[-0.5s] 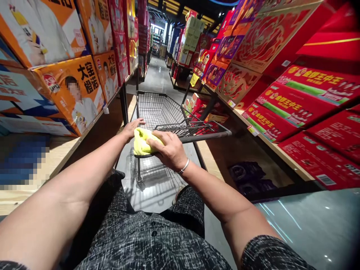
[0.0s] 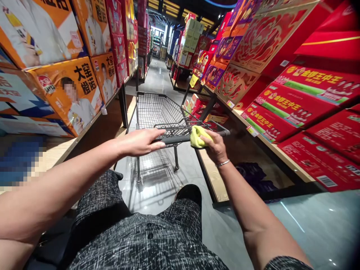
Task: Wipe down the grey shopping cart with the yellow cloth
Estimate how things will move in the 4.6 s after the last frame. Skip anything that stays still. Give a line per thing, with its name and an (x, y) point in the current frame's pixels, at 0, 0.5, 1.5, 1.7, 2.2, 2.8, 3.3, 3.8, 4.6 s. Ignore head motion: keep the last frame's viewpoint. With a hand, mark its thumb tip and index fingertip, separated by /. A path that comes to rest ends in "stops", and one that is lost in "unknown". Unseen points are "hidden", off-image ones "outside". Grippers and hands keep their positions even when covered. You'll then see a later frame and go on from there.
grey wire shopping cart: (163, 124) (164, 123) (160, 121) (159, 122) (151, 115) (150, 115) (152, 115) (160, 121) (169, 129)
yellow and grey cloth: (199, 137) (202, 128) (203, 128) (198, 128) (173, 128) (175, 123) (173, 123) (158, 126) (138, 119)
left hand: (163, 143)/(165, 133) (150, 143)/(155, 136) (143, 127)/(144, 113) (154, 130)/(154, 113) (173, 142)/(169, 121) (178, 136)/(167, 132) (168, 136)/(161, 133) (136, 128)/(140, 120) (137, 115)/(135, 108)
right hand: (203, 141)/(198, 137) (203, 135)/(201, 125) (211, 134)/(204, 127) (203, 135)/(198, 125) (181, 135)/(172, 126) (179, 125)/(173, 123) (174, 127)/(171, 127) (161, 128)/(159, 126) (143, 126)/(140, 124)

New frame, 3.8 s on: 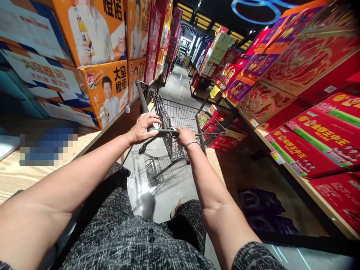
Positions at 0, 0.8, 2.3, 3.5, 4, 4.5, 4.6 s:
grey wire shopping cart: (180, 129) (187, 138) (179, 137) (176, 133) (175, 133) (175, 137) (176, 137)
yellow and grey cloth: (177, 133) (159, 123) (160, 143) (180, 108) (184, 113) (184, 125) (183, 134)
left hand: (157, 132)/(161, 125) (159, 119)/(159, 112) (147, 113)/(151, 107) (147, 113)/(151, 106) (147, 110)/(151, 102) (146, 104)/(147, 91) (152, 106)/(151, 96)
right hand: (179, 135)/(176, 133) (162, 130)/(159, 127) (166, 142)/(163, 142) (180, 115)/(180, 110) (188, 116)/(185, 112) (184, 128)/(182, 126) (182, 137)/(181, 135)

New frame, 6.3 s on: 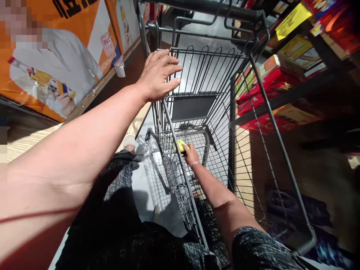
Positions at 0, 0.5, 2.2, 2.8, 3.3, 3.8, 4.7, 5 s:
grey wire shopping cart: (205, 139) (206, 142) (194, 141) (197, 145) (196, 144) (195, 147) (194, 151) (194, 156)
yellow and grey cloth: (181, 147) (240, 95) (170, 166) (249, 116) (206, 161) (166, 177) (201, 177) (211, 177)
left hand: (182, 80)/(181, 70) (191, 91)/(199, 68) (183, 105)/(193, 101) (183, 108)/(195, 103) (183, 104)/(189, 105) (182, 105)/(190, 105) (181, 125)/(193, 119) (179, 130)/(195, 120)
right hand: (186, 153)/(183, 145) (241, 107)/(238, 97) (175, 173)/(170, 165) (255, 123)/(249, 110) (206, 173)/(205, 160) (158, 181)/(157, 171) unknown

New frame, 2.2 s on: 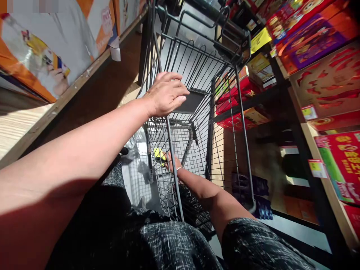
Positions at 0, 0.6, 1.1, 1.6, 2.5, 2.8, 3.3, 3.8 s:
grey wire shopping cart: (191, 131) (193, 134) (192, 134) (191, 137) (192, 139) (191, 144) stops
yellow and grey cloth: (161, 157) (230, 114) (193, 152) (159, 165) (190, 165) (197, 164) (228, 138) (188, 170)
left hand: (185, 98)/(192, 95) (185, 101)/(193, 98) (185, 97)/(188, 99) (183, 98)/(189, 99) (183, 115)/(192, 112) (181, 120)/(193, 112) (181, 116)/(189, 110) (185, 112)/(188, 113)
right hand: (165, 162)/(161, 155) (234, 119)/(230, 109) (192, 162)/(192, 151) (152, 170)/(150, 161) unknown

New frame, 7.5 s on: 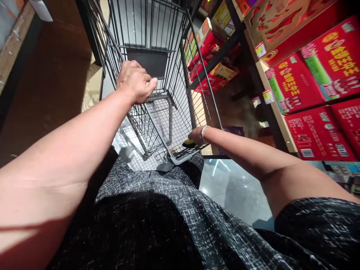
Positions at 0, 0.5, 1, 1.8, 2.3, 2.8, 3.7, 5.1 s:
grey wire shopping cart: (163, 101) (159, 98) (168, 92) (187, 91) (199, 97) (222, 112) (229, 108) (228, 106)
yellow and grey cloth: (189, 143) (179, 149) (170, 126) (218, 121) (235, 114) (196, 81) (165, 73) (162, 72)
left hand: (159, 79)/(158, 83) (158, 80)/(152, 87) (168, 86)/(158, 96) (185, 86)/(187, 78) (122, 47)/(118, 18) (160, 98)/(155, 71) (160, 86)/(159, 73) (163, 91)/(165, 73)
right hand: (195, 144)/(192, 144) (174, 146)/(169, 141) (173, 140)/(168, 123) (217, 123)/(220, 116) (232, 116)/(239, 112) (199, 88)/(212, 73) (181, 58)/(177, 32) (158, 102)/(165, 57)

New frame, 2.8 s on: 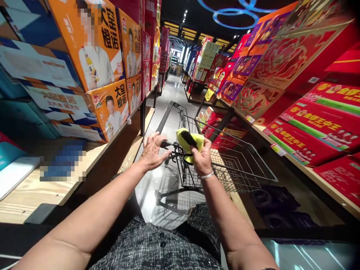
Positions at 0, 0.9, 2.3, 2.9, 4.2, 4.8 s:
grey wire shopping cart: (209, 159) (215, 157) (213, 155) (217, 156) (215, 155) (212, 156)
yellow and grey cloth: (190, 143) (175, 140) (171, 140) (169, 146) (181, 163) (217, 154)
left hand: (170, 151)/(169, 139) (171, 146)/(171, 140) (172, 148)/(174, 140) (150, 136)/(162, 126) (171, 145)/(176, 137) (167, 147)/(176, 138)
right hand: (191, 146)/(198, 139) (182, 133)/(180, 125) (170, 153)/(172, 135) (169, 149)/(162, 141) (182, 166)/(176, 163) (221, 163)/(219, 152)

